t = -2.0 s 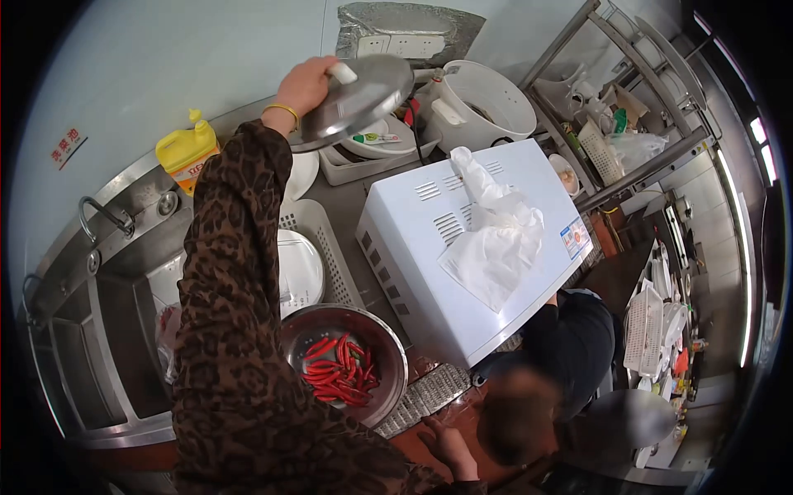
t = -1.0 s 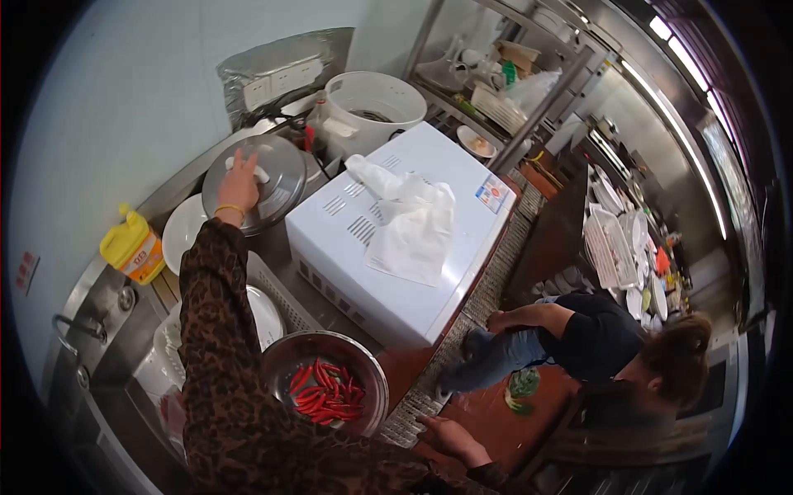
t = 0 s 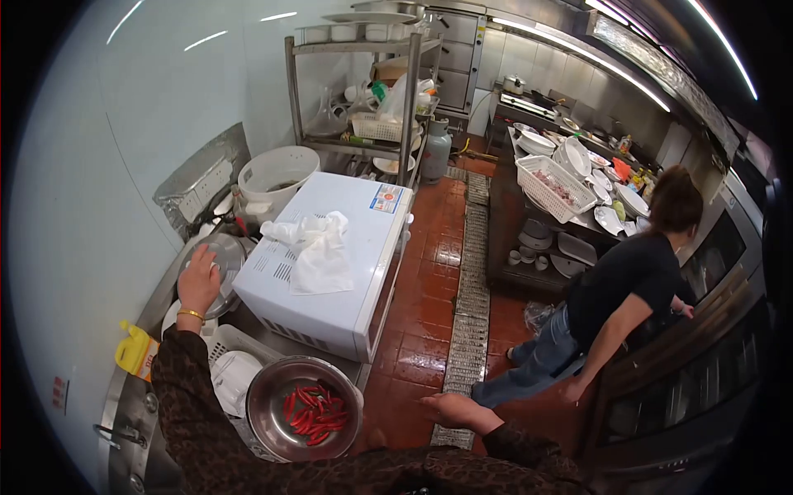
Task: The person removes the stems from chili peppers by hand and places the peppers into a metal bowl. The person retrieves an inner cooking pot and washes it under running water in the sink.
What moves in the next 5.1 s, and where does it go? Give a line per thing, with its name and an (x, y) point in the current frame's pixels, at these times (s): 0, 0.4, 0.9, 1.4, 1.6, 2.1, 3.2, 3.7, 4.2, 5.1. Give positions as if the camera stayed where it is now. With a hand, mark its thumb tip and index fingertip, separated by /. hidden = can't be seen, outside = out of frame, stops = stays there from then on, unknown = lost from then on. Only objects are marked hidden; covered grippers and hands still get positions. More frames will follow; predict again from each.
left hand: (211, 271)/(213, 255) (255, 277)/(258, 257) (490, 460)/(499, 444) (531, 452)/(536, 446) (531, 448)/(533, 444) (526, 452)/(526, 448) (502, 464)/(502, 462) (496, 450)/(495, 448) (482, 436)/(480, 434) (457, 440)/(456, 437)
right hand: (428, 417)/(424, 403) (459, 424)/(454, 410) (518, 444)/(518, 435) (543, 463)/(545, 455) (535, 469)/(536, 462) (526, 473)/(530, 464) (519, 482)/(522, 470) (515, 476)/(516, 469) (517, 487)/(518, 483) outside

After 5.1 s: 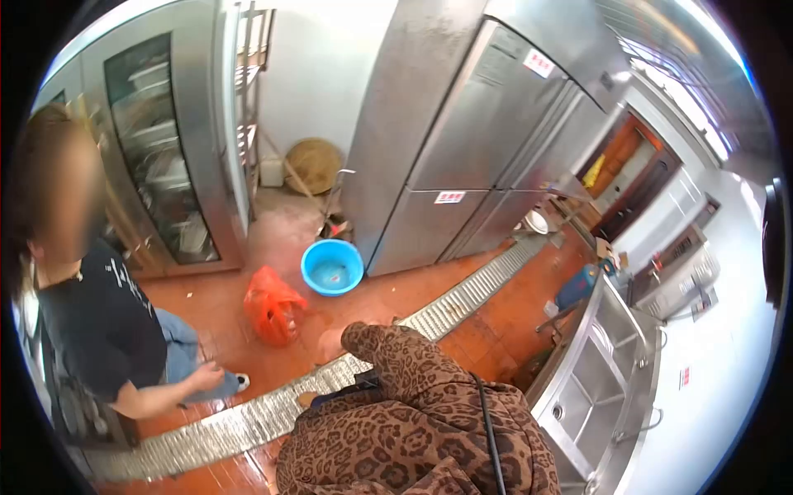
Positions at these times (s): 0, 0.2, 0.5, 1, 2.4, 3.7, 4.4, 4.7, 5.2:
steel and glass cabinet door with gold handle: (159, 155) (159, 155) (159, 155) (159, 155) (159, 155) (159, 155) (161, 128) (164, 126) (156, 136)
left hand: (278, 448)/(277, 447) (270, 439)/(269, 438) (270, 437)/(270, 436) (284, 414)/(286, 415) (177, 455)/(182, 453) (102, 408)/(106, 409) (90, 371)/(93, 374) (89, 372)/(93, 377) (110, 391)/(114, 396)
right hand: (338, 348)/(340, 340) (327, 363)/(329, 358) (310, 394)/(309, 389) (269, 431)/(263, 425) unknown

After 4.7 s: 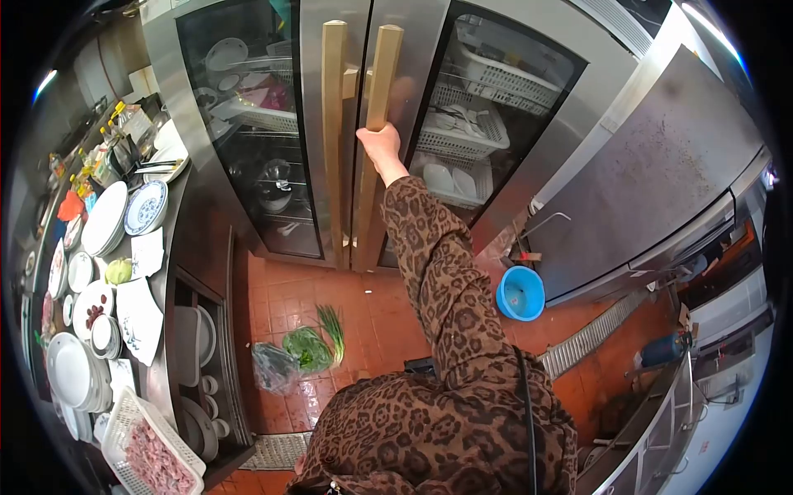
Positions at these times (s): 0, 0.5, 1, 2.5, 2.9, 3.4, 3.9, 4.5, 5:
steel and glass cabinet door with gold handle: (471, 139) (493, 166) (562, 211) (366, 159) (317, 162) (271, 163) (349, 129) (303, 442) (303, 442)
left hand: (274, 411)/(278, 415) (309, 431)/(313, 435) (285, 383)/(287, 389) (281, 443)/(287, 446) (270, 432)/(274, 436) (272, 445)/(277, 448) (275, 427)/(276, 432) (316, 437)/(317, 442) unknown
right hand: (362, 134)/(371, 131) (407, 240)/(409, 235) (508, 340)/(512, 325) (350, 137)/(353, 135) (340, 135)/(344, 132) (337, 131)/(342, 127) (373, 134)/(381, 132) (368, 133)/(383, 123) unknown

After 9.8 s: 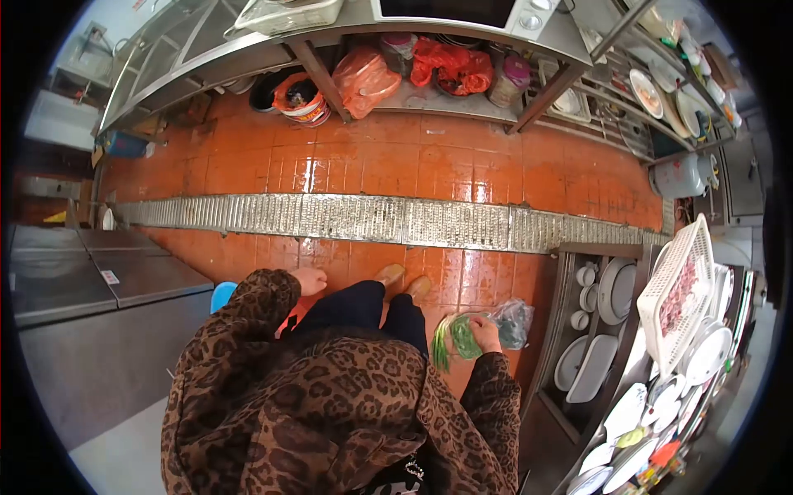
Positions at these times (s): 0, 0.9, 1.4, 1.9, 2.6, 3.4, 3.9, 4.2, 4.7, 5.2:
left hand: (325, 286)/(324, 285) (286, 282)/(288, 281) (267, 294)/(270, 292) (279, 308)/(282, 306) (264, 270)/(267, 268) (219, 253)/(226, 254) (190, 205)/(195, 206) (191, 186)/(196, 188) (219, 181)/(219, 187) (214, 176)/(213, 178)
right hand: (472, 323)/(471, 320) (426, 260)/(431, 257) (348, 213)/(356, 212) (335, 169)/(339, 167) (313, 108)/(316, 110) (256, 129)/(260, 131) (212, 143)/(215, 144) (201, 131)/(205, 134) (230, 115)/(234, 118) (268, 113)/(270, 115)

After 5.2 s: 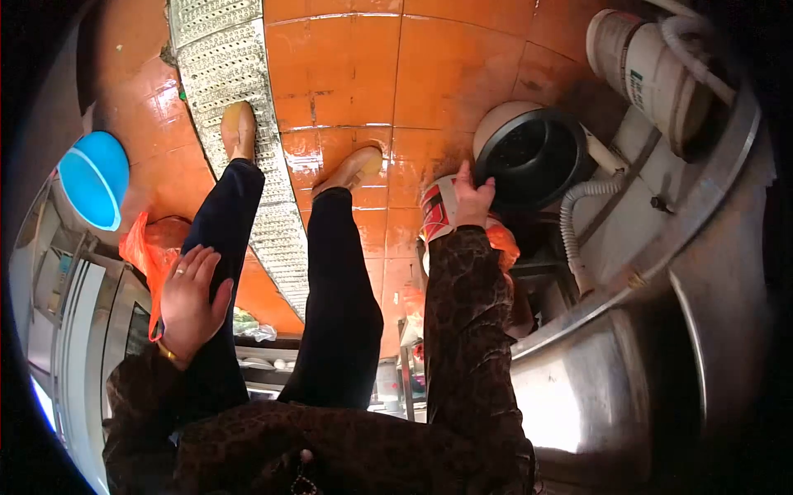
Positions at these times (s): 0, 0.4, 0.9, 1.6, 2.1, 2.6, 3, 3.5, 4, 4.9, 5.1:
black inner cooking pot: (529, 156) (519, 143) (203, 4) hidden hidden hidden hidden hidden hidden hidden hidden
left hand: (225, 285)/(218, 257) (231, 285)/(224, 264) (195, 301)/(190, 281) (90, 415)/(88, 392) (72, 340)/(76, 322) (68, 337)/(71, 325) (73, 346)/(77, 337) (78, 372)/(84, 367) (124, 399)/(131, 402) (112, 378)/(120, 380) (110, 381)/(118, 383)
right hand: (471, 174)/(465, 172) (465, 171)/(467, 167) (316, 201)/(374, 147) unknown

